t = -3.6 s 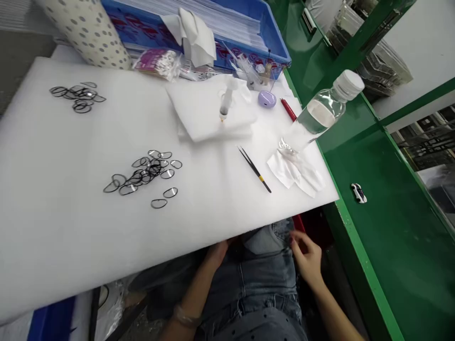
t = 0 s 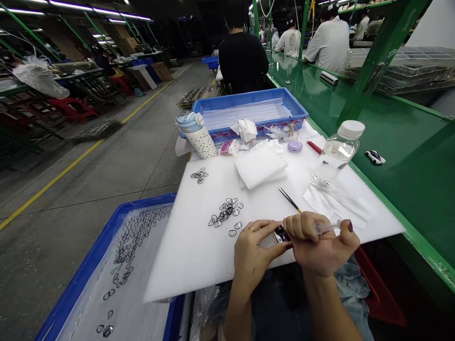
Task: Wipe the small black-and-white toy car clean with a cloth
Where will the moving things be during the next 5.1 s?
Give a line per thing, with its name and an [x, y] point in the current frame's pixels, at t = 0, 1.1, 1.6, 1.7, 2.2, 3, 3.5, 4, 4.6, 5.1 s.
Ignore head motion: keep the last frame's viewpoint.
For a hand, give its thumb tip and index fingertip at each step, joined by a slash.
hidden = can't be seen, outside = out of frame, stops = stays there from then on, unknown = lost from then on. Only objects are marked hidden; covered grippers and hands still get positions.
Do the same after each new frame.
white wiping cloth: [338, 205] [321, 196] [277, 325] [282, 323] [268, 312] [392, 167] [377, 140] [407, 122] [331, 186] [258, 248]
glue syringe: [320, 227] [263, 161] stops
clear bottle with white cap: [338, 153] [338, 153] [338, 153] [338, 153] [338, 153] [338, 153] [352, 146] [362, 143] [337, 158] [337, 158]
black-rimmed clear oval piece: [232, 233] [232, 233] [232, 233] [232, 233] [232, 233] [232, 233] [232, 233] [232, 232] [254, 241] [254, 251]
left hand: [287, 241]/[283, 223] [282, 245]/[278, 224] [267, 269]/[267, 244] unknown
right hand: [349, 215]/[318, 241] [321, 189]/[323, 185] [273, 288]/[284, 310] [275, 287]/[286, 310] [290, 284]/[292, 305] [444, 123]/[431, 147] [379, 123]/[384, 123] [390, 121]/[394, 123] [289, 239]/[293, 244] [267, 256]/[258, 253]

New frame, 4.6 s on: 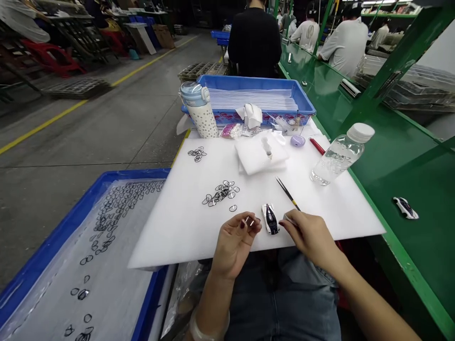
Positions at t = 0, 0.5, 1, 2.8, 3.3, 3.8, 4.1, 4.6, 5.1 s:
white wiping cloth: [335, 179] [255, 227] [257, 233] [257, 230] [258, 228] [258, 226] [265, 243] [269, 242] [278, 253]
black-rimmed clear oval piece: [250, 222] [249, 230] [251, 233] [249, 233] [254, 227] [252, 227] [255, 229] [256, 230] [261, 228]
left hand: [250, 220]/[252, 215] [255, 231]/[252, 223] [255, 235]/[250, 227] [257, 233]/[248, 236] [257, 229]/[252, 222] [258, 229]/[252, 223] [258, 231]/[252, 226] [259, 233]/[252, 227] [263, 236]/[255, 231]
right hand: [282, 225]/[285, 230] [262, 235]/[254, 232] [266, 242]/[258, 237] [259, 242]/[253, 241] [296, 210]/[297, 218] [264, 237]/[257, 236] [274, 243]/[266, 253] [275, 241]/[265, 247] [266, 241]/[264, 256]

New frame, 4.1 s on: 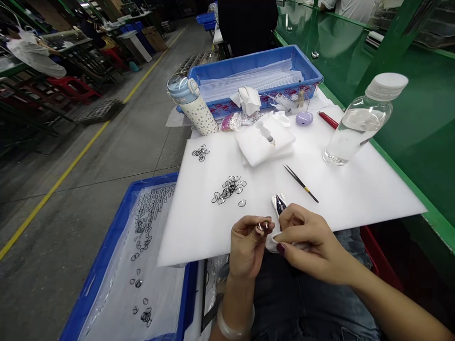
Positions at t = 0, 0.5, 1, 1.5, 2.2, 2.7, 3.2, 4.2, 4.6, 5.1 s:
white wiping cloth: [274, 241] [279, 240] [291, 252] [326, 221] [300, 210] [300, 210] [309, 207] [302, 208] [297, 210] [303, 213]
black-rimmed clear oval piece: [263, 226] [264, 227] [270, 223] [274, 219] [282, 210] hidden hidden hidden hidden hidden
left hand: [265, 228]/[259, 222] [266, 231]/[260, 224] [272, 233]/[263, 227] [277, 222]/[274, 215] [284, 217]/[285, 207] [278, 215]/[280, 201] [284, 222]/[292, 196] [280, 215]/[281, 203] stops
right hand: [284, 240]/[276, 252] [286, 238]/[274, 246] [274, 240]/[276, 255] [307, 208]/[306, 209] [293, 208]/[290, 208] [293, 209]/[289, 208] [302, 204]/[297, 205] [300, 208]/[295, 205] [291, 211]/[292, 208] [302, 213]/[298, 208]

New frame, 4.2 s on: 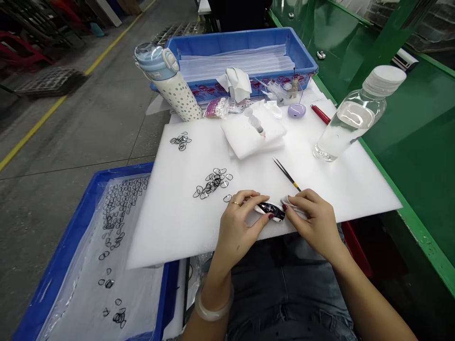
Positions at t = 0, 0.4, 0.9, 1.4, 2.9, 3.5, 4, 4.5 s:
black-and-white toy car: [271, 210] [269, 209] [270, 211] [269, 211] [265, 209] [273, 208] outside outside
white wiping cloth: [290, 204] [285, 205] [291, 209] [284, 216] [278, 213] [309, 171] stops
left hand: [268, 211]/[269, 199] [267, 211]/[269, 199] [265, 213]/[268, 197] [267, 213]/[268, 199] [262, 211]/[268, 200] [248, 208]/[254, 198] unknown
right hand: [288, 205]/[283, 201] [279, 207]/[279, 204] [290, 210]/[286, 205] [289, 220]/[283, 218] [280, 219]/[272, 215] [279, 213]/[276, 189] outside outside

